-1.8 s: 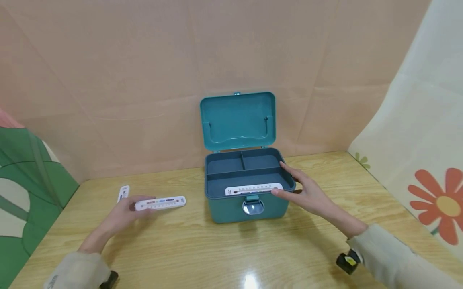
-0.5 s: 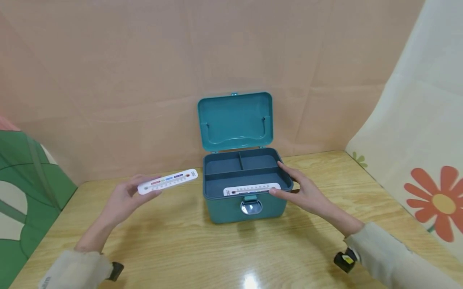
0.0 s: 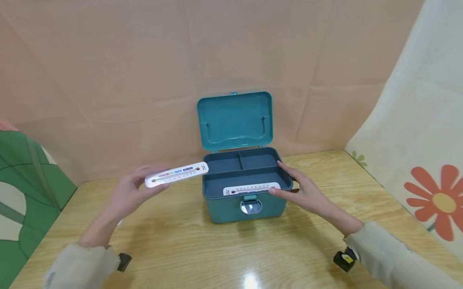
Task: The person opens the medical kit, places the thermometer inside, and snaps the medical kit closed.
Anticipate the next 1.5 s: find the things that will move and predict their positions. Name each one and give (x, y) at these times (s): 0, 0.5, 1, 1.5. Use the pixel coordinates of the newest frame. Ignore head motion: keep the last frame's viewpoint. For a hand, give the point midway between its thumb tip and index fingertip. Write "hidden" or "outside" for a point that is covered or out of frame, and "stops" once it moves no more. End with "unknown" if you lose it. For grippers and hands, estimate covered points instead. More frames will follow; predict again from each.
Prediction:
white thermometer: (176, 174) (192, 173) (207, 174) (223, 175)
left hand: (176, 179) (192, 177) (208, 178) (225, 177)

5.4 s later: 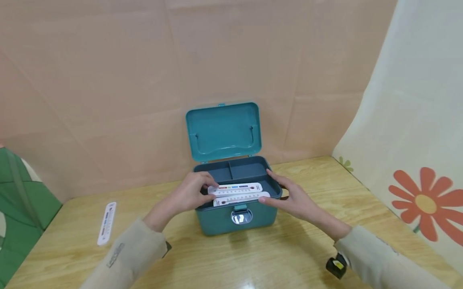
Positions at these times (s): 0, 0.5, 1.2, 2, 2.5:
left hand: (226, 194) (224, 195) (222, 191) (173, 180) (151, 195)

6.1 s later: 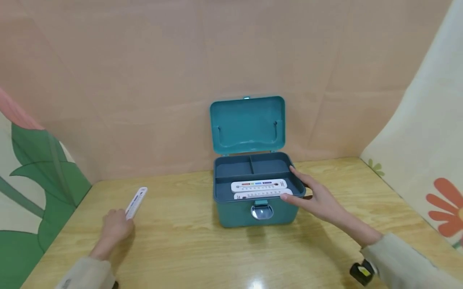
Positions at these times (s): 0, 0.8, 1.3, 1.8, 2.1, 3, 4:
white thermometer: hidden (140, 201) (147, 196) (155, 189) (161, 183) (187, 171) (220, 169)

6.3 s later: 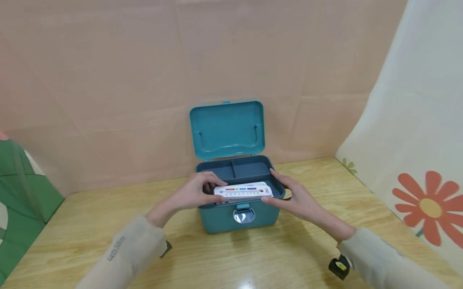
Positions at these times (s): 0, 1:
left hand: (235, 194) (230, 187)

